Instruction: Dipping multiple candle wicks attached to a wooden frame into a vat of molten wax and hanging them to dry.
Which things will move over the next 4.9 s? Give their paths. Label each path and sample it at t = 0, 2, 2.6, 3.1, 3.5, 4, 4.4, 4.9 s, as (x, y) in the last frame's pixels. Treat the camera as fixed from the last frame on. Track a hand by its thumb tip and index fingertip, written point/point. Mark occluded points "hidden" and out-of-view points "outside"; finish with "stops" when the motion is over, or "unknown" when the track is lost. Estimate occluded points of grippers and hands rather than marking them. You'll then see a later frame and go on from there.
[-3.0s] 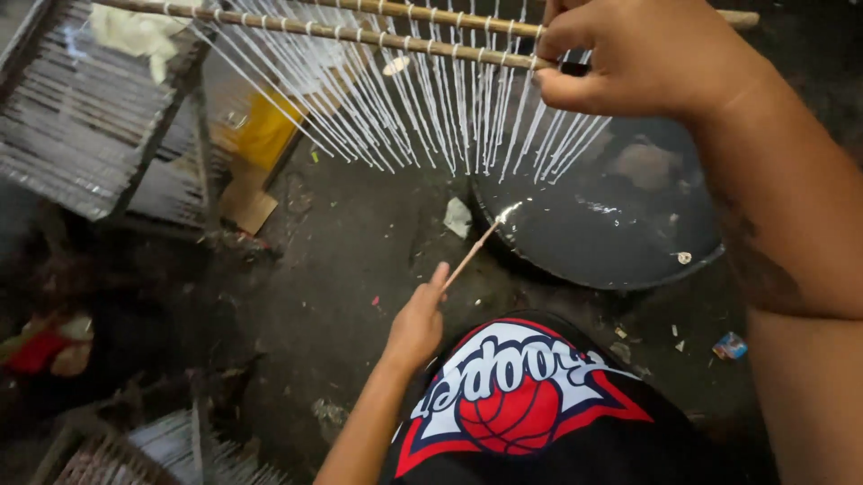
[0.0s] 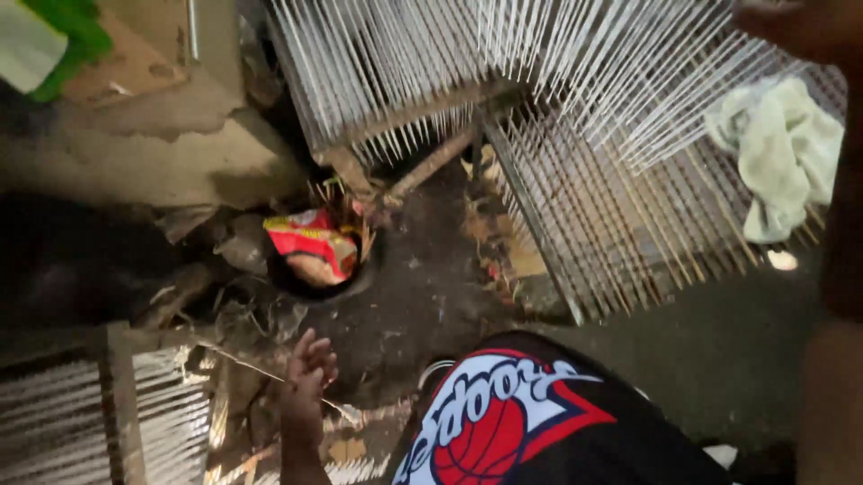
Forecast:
bunch of wooden rods with straight waxed wicks: (647, 54) outside outside outside outside outside (517, 0) (517, 4)
right hand: (783, 8)/(809, 21) outside outside (545, 31)/(551, 37) (533, 36)/(539, 49) (531, 33)/(536, 48) (529, 37)/(537, 54) (531, 39)/(538, 55)

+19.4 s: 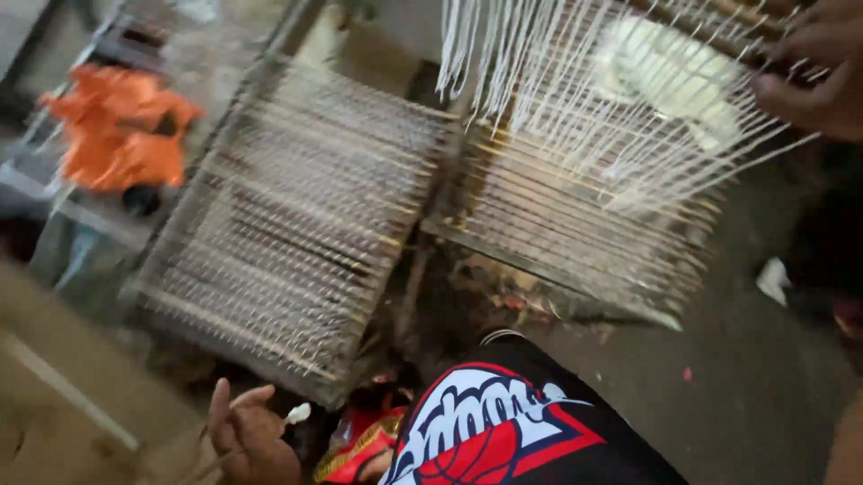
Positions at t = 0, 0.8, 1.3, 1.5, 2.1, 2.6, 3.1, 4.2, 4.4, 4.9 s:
bunch of three wooden rods with limp white wicks: (661, 61) outside outside outside outside outside outside outside outside outside
thin wooden stick with white wax tip: (243, 447) (653, 193) (787, 137) (794, 149) outside outside outside outside outside outside
left hand: (245, 411)/(223, 386) (705, 138)/(701, 124) (837, 154)/(833, 160) (839, 170)/(834, 181) outside outside outside outside outside outside
right hand: (758, 76)/(769, 68) outside outside outside outside outside outside outside outside outside

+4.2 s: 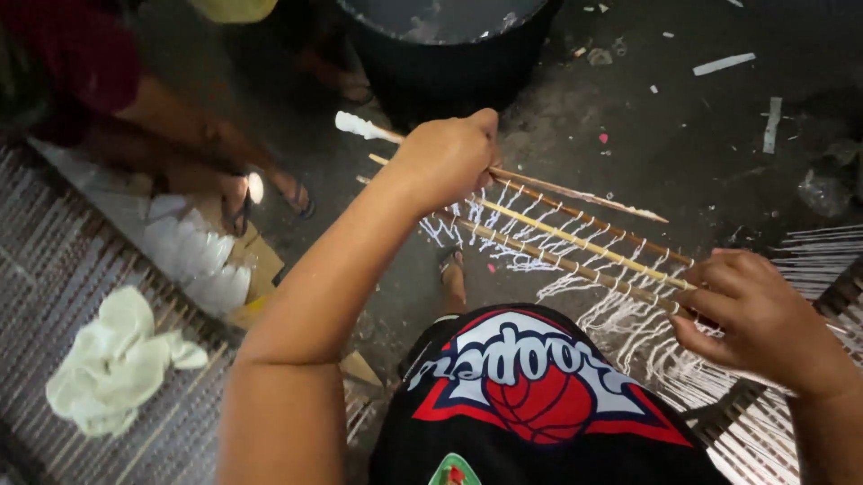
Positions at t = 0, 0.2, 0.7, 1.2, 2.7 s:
bunch of three wooden rods with limp white wicks: (546, 240) (545, 197) (558, 121) (686, 37) outside
thin wooden stick with white wax tip: (499, 171) (497, 105) (516, 76) (674, 31) outside
left hand: (484, 177)/(478, 177) (477, 114)/(481, 115) (494, 69)/(492, 68) (659, 19)/outside outside
right hand: (676, 321)/(683, 309) (669, 295)/(671, 276) (677, 234)/(688, 221) (789, 106)/(795, 86) outside

